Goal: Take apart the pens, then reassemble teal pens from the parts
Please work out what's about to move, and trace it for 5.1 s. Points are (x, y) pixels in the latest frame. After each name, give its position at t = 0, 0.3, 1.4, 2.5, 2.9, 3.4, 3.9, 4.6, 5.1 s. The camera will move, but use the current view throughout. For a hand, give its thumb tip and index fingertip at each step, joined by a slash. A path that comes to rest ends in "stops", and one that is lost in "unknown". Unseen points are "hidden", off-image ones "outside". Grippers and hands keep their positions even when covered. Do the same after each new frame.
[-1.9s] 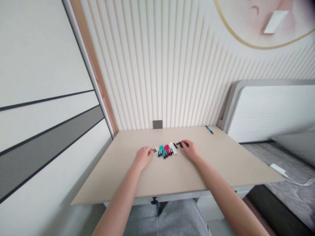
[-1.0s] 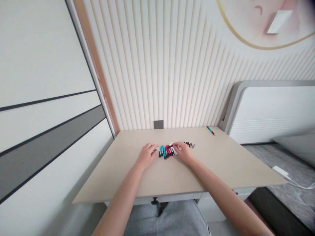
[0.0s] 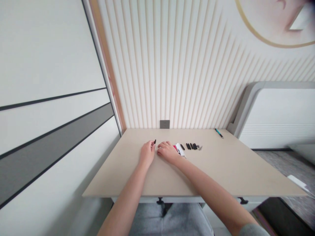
black pen grip section: (155, 142) (155, 143) (164, 148) (164, 149) (163, 146) (159, 144) (162, 149) (163, 150) (164, 152)
left hand: (154, 145)/(155, 143) (155, 146)/(155, 143) (165, 151)/(166, 149) (165, 152)/(167, 150) (163, 149)/(165, 147) (158, 147)/(160, 145) (162, 151)/(165, 149) (163, 151)/(166, 150) (165, 153)/(167, 152)
right hand: (159, 153)/(159, 153) (160, 154)/(159, 154) (175, 146)/(172, 145) (173, 147)/(169, 145) (179, 145)/(175, 144) (175, 150)/(172, 149) (177, 149)/(175, 148) (184, 149)/(184, 150) (185, 149)/(184, 150)

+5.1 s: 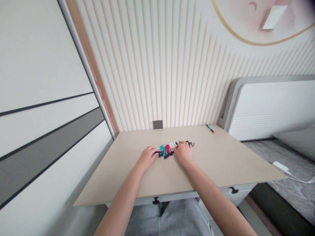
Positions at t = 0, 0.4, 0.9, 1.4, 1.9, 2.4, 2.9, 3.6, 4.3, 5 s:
black pen grip section: (157, 152) (157, 152) (157, 151) (156, 150) (156, 149) (156, 150) (155, 150) (154, 148) (153, 147) (151, 146)
white ink refill: hidden hidden (172, 139) (170, 143) (170, 143) (164, 151) (161, 150) (161, 148) (161, 146) (158, 144)
left hand: (158, 153)/(161, 152) (159, 153)/(161, 152) (158, 153)/(160, 152) (157, 151)/(158, 150) (157, 151)/(158, 150) (158, 152)/(159, 151) (157, 154)/(164, 150) (155, 150)/(158, 145) (154, 149)/(155, 148) (151, 149)/(152, 147)
right hand: (178, 147)/(178, 149) (178, 146)/(177, 148) (172, 142)/(171, 139) (171, 143)/(172, 139) (170, 143)/(171, 140) (163, 151)/(164, 153) (163, 150)/(166, 155) (166, 147)/(165, 151) (165, 149)/(166, 142) (166, 154)/(166, 154)

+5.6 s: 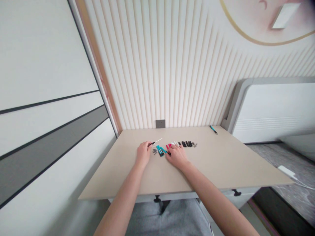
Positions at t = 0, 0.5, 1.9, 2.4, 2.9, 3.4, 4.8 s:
black pen grip section: (152, 144) (159, 147) (160, 148) (166, 154) (168, 156) (167, 155) (160, 153)
white ink refill: (158, 140) (167, 146) (169, 147) (175, 157) (177, 159) (176, 159) (169, 154)
teal pen barrel: (165, 151) (165, 142) (158, 143) (161, 148) stops
left hand: (151, 145)/(152, 144) (159, 148)/(161, 147) (160, 149)/(162, 148) (167, 155)/(168, 155) (168, 157)/(169, 156) (166, 156)/(168, 155) (159, 153)/(161, 153)
right hand: (168, 153)/(169, 154) (170, 145)/(168, 146) (162, 145)/(161, 147) (167, 144)/(167, 144) (168, 145)/(167, 145) (166, 149)/(164, 145) (152, 132)/(149, 132)

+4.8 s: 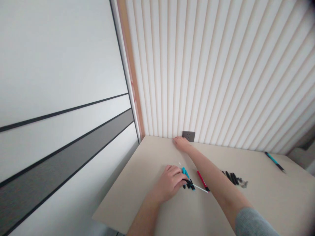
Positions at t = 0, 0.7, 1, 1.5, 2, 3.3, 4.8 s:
black pen grip section: (188, 182) (188, 180) (187, 180) (187, 179) (188, 181) (193, 187) (185, 169)
white ink refill: (200, 188) (199, 186) (199, 186) (199, 186) (200, 187) (204, 195) (194, 174)
teal pen barrel: (188, 176) (188, 176) (188, 176) (188, 176) (188, 176) (188, 176) (206, 180)
left hand: (187, 183)/(189, 181) (186, 181)/(188, 180) (186, 181)/(188, 181) (186, 181)/(188, 181) (187, 182)/(189, 182) (191, 187)/(193, 186) (183, 172)/(185, 171)
right hand: (176, 142)/(173, 141) (183, 149)/(180, 149) (180, 162)/(177, 160) (181, 160)/(178, 160) (193, 166)/(190, 162) (195, 175)/(189, 165) (203, 181)/(196, 174)

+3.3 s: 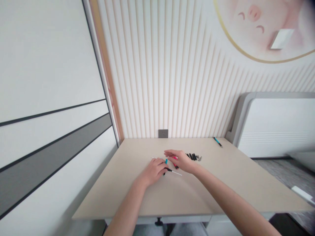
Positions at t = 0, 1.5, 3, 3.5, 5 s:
black pen grip section: (168, 170) (162, 159) (165, 164) stops
white ink refill: (177, 173) (169, 161) hidden hidden hidden
teal pen barrel: (167, 162) (177, 162) (174, 166) stops
left hand: (167, 170)/(169, 170) (161, 161)/(162, 160) (167, 167)/(166, 161) (167, 166)/(166, 164) (166, 166)/(165, 164)
right hand: (168, 158)/(164, 153) (175, 163)/(170, 160) (173, 167)/(170, 165) stops

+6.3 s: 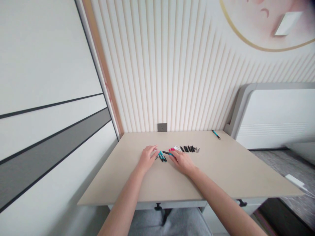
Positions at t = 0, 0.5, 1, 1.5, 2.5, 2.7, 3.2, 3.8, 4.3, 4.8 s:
black pen grip section: (166, 153) (169, 150) (169, 150) (173, 147) (199, 143) (200, 143) (200, 142) (170, 151) (170, 151) (169, 154)
teal pen barrel: (172, 155) (176, 154) (176, 154) (179, 152) (203, 148) (203, 147) (204, 147) (175, 156) stops
left hand: (158, 152)/(159, 147) (148, 155)/(155, 150) (151, 154)/(154, 154) (153, 153)/(156, 153) (153, 151)/(155, 152) (153, 151)/(155, 152) (154, 151)/(156, 152) (168, 158)/(170, 155) (166, 155)/(169, 154) (163, 151)/(163, 151)
right hand: (171, 157)/(168, 154) (174, 154)/(171, 151) (174, 154)/(172, 151) (177, 150)/(176, 149) (200, 148)/(201, 150) (201, 148)/(200, 150) (201, 146)/(201, 148) (169, 156)/(168, 158) (169, 157)/(168, 154) (173, 157)/(169, 155)

